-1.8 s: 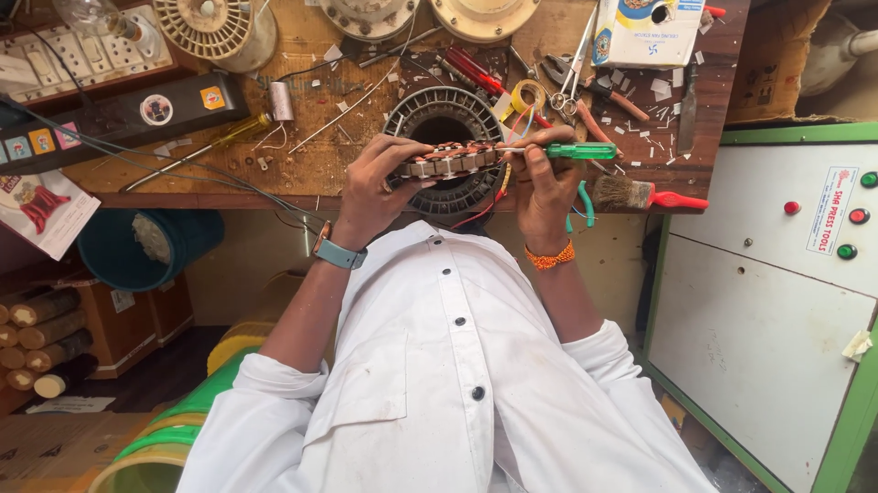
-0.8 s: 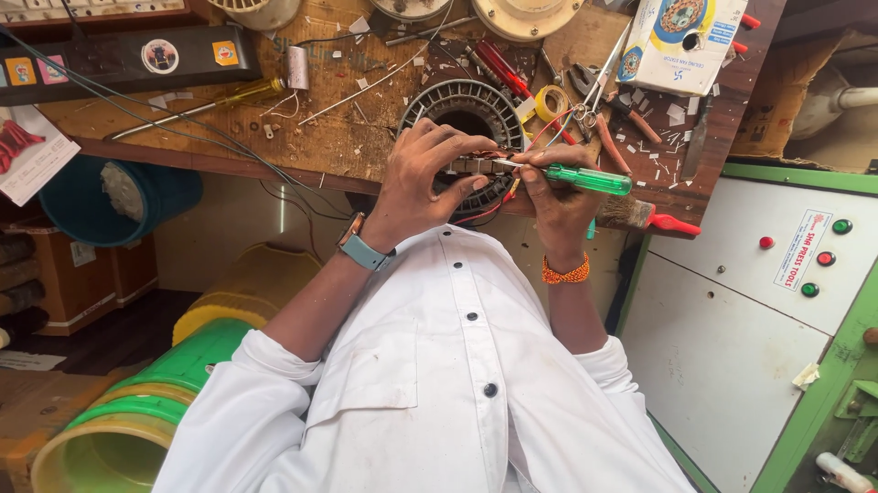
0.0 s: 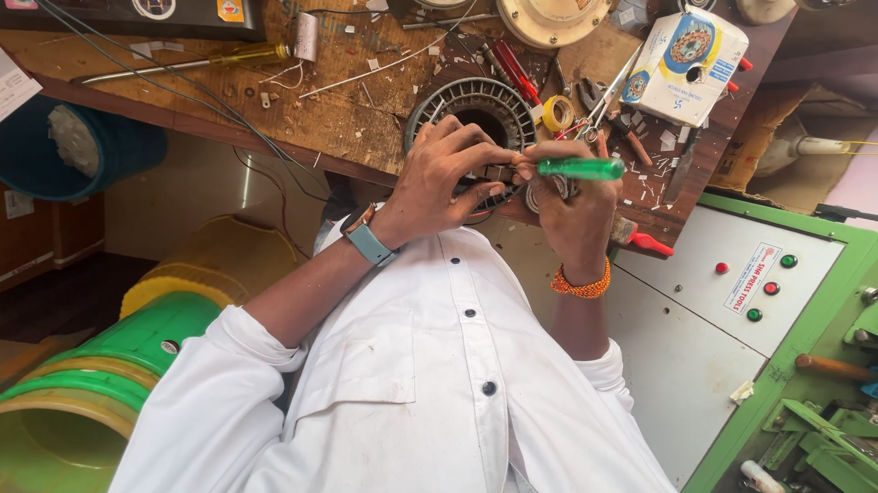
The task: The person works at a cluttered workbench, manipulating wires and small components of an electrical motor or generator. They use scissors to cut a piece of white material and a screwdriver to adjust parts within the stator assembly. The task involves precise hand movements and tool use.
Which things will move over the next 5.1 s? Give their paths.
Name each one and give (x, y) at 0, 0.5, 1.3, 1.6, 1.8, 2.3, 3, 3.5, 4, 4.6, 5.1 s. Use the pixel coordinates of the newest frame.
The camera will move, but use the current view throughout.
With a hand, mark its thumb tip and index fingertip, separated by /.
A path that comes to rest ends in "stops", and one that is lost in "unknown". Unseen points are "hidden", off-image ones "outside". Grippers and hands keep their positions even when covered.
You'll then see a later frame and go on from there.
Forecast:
green-handled screwdriver: (562, 167) (577, 160) (573, 162) (588, 177) (576, 182) (579, 169) (573, 155) (570, 151) (587, 154) (573, 165) (579, 151)
left hand: (502, 192)/(514, 156) (503, 191)/(518, 156) (494, 191)/(502, 142) (476, 182)/(484, 147) (483, 183)/(489, 149) (499, 189)/(509, 141) (510, 187)/(512, 149) (513, 184)/(514, 144) (484, 182)/(495, 145) (495, 190)/(514, 139) (508, 190)/(523, 148)
right hand: (521, 164)/(531, 149) (528, 159)/(543, 146) (538, 157)/(550, 148) (564, 169)/(561, 161) (551, 173)/(552, 165) (542, 160)/(549, 152) (534, 149)/(546, 133) (526, 147)/(540, 126) (550, 148)/(562, 134) (533, 158)/(551, 142) (531, 146)/(547, 132)

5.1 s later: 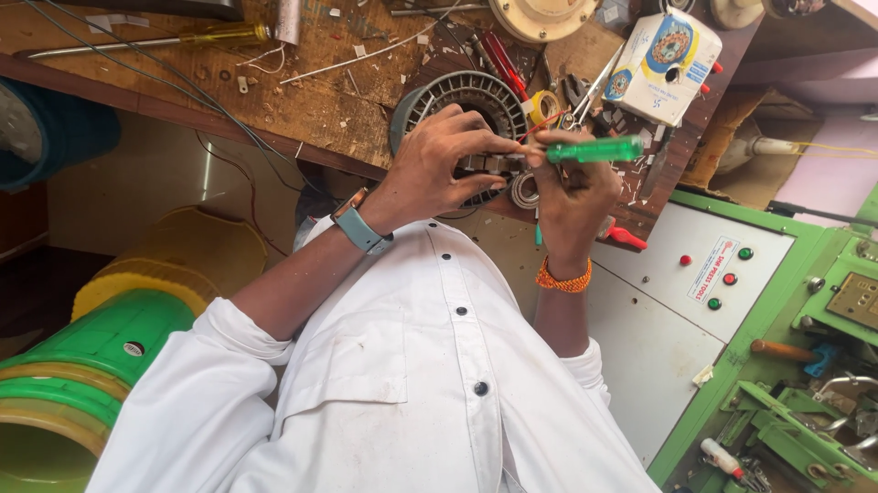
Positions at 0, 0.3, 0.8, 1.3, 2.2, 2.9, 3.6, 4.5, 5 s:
green-handled screwdriver: (573, 152) (567, 123) (583, 171) (553, 180) (558, 188) (564, 163) (566, 155) (567, 156) (555, 175)
left hand: (501, 188)/(517, 147) (505, 181)/(515, 140) (504, 182)/(514, 137) (503, 171)/(514, 135) (481, 178)/(499, 133) (480, 176)/(497, 134) (494, 183)/(505, 145) (493, 185)/(498, 147) (495, 176)/(504, 135)
right hand: (526, 145)/(542, 132) (525, 131)/(541, 114) (551, 161)/(562, 152) (520, 162)/(531, 154) (531, 174)/(539, 168) (529, 150)/(540, 144) (520, 147)/(531, 138) (532, 150)/(542, 138) (520, 162)/(532, 154)

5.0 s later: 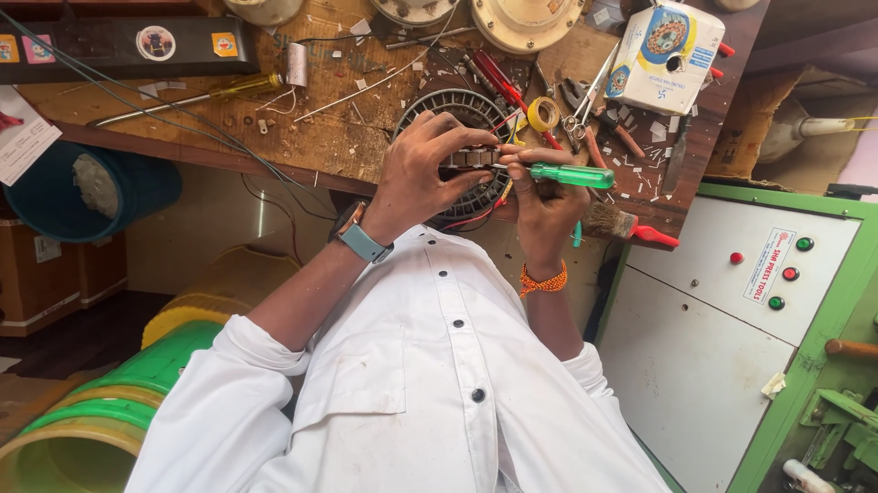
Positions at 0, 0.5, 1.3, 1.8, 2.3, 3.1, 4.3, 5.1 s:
green-handled screwdriver: (550, 173) (545, 184) (547, 193) (567, 168) (557, 170) (562, 174) (553, 148) (557, 178)
left hand: (490, 180)/(492, 138) (487, 173)/(489, 137) (488, 176)/(488, 138) (455, 171)/(459, 131) (465, 188)/(480, 145) (489, 198)/(495, 131) (492, 190)/(494, 151) (486, 185)/(489, 146)
right hand: (513, 163)/(524, 154) (507, 168)/(516, 165) (510, 173)/(522, 171) (542, 161)/(548, 153) (523, 164)/(534, 156) (522, 171)/(535, 162) (510, 149)/(522, 142) (519, 169)/(532, 163)

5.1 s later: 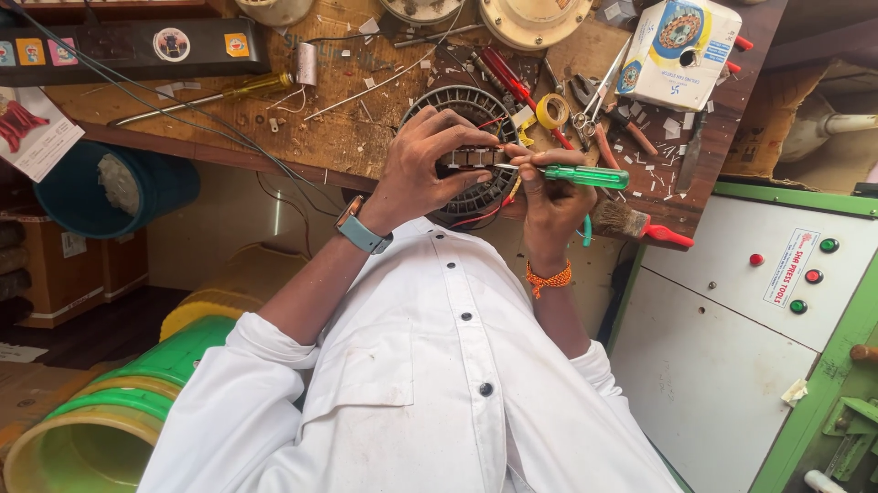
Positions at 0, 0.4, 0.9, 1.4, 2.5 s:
stator with copper windings and lead wires: (471, 157) (479, 156) (485, 152) (486, 149) (471, 166)
left hand: (490, 180)/(493, 140) (486, 166)/(499, 130) (494, 163)/(500, 128) (495, 159)/(505, 124) (470, 185)/(479, 146)

